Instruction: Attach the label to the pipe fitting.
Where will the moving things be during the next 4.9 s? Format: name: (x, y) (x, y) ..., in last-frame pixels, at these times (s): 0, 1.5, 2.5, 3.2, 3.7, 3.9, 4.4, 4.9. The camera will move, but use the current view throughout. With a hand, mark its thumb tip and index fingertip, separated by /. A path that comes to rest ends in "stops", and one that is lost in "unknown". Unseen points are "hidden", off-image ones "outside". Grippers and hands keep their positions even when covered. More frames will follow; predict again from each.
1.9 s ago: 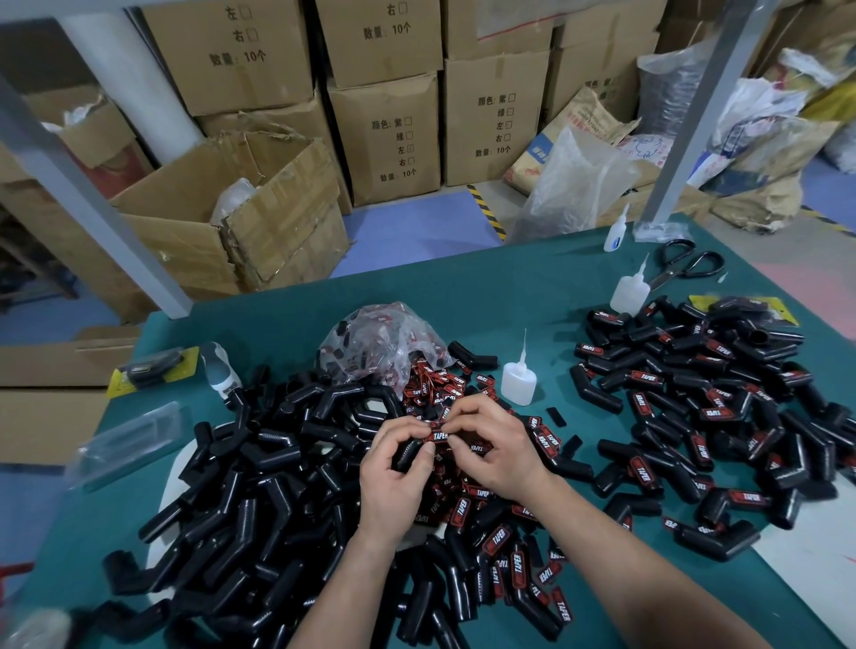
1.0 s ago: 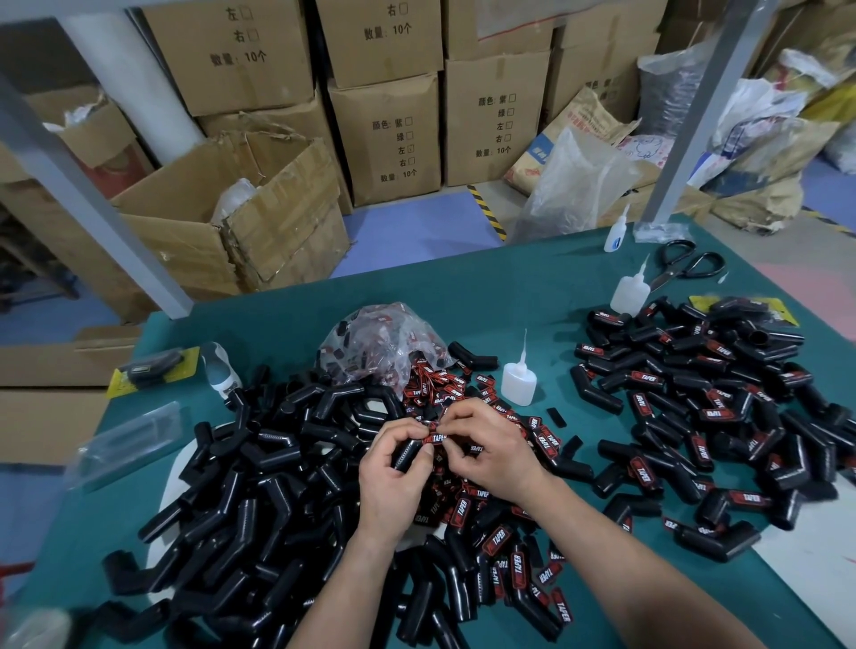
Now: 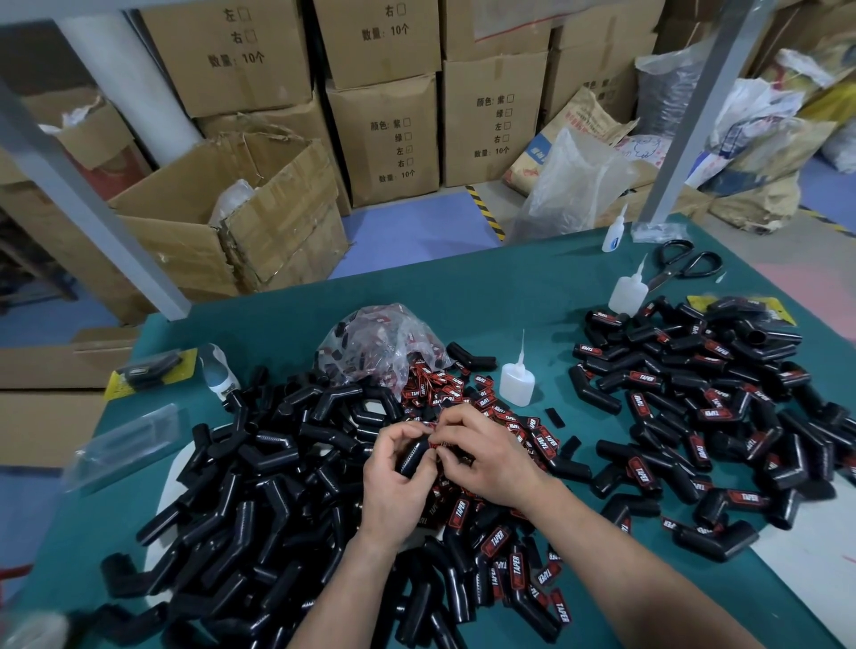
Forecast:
right hand: (440, 444)/(433, 434) (445, 433)/(437, 418) (440, 439)/(436, 426) (448, 433)/(443, 422) (443, 439)/(440, 426) (440, 440)/(438, 426) (448, 433)/(442, 424) (453, 430)/(447, 419)

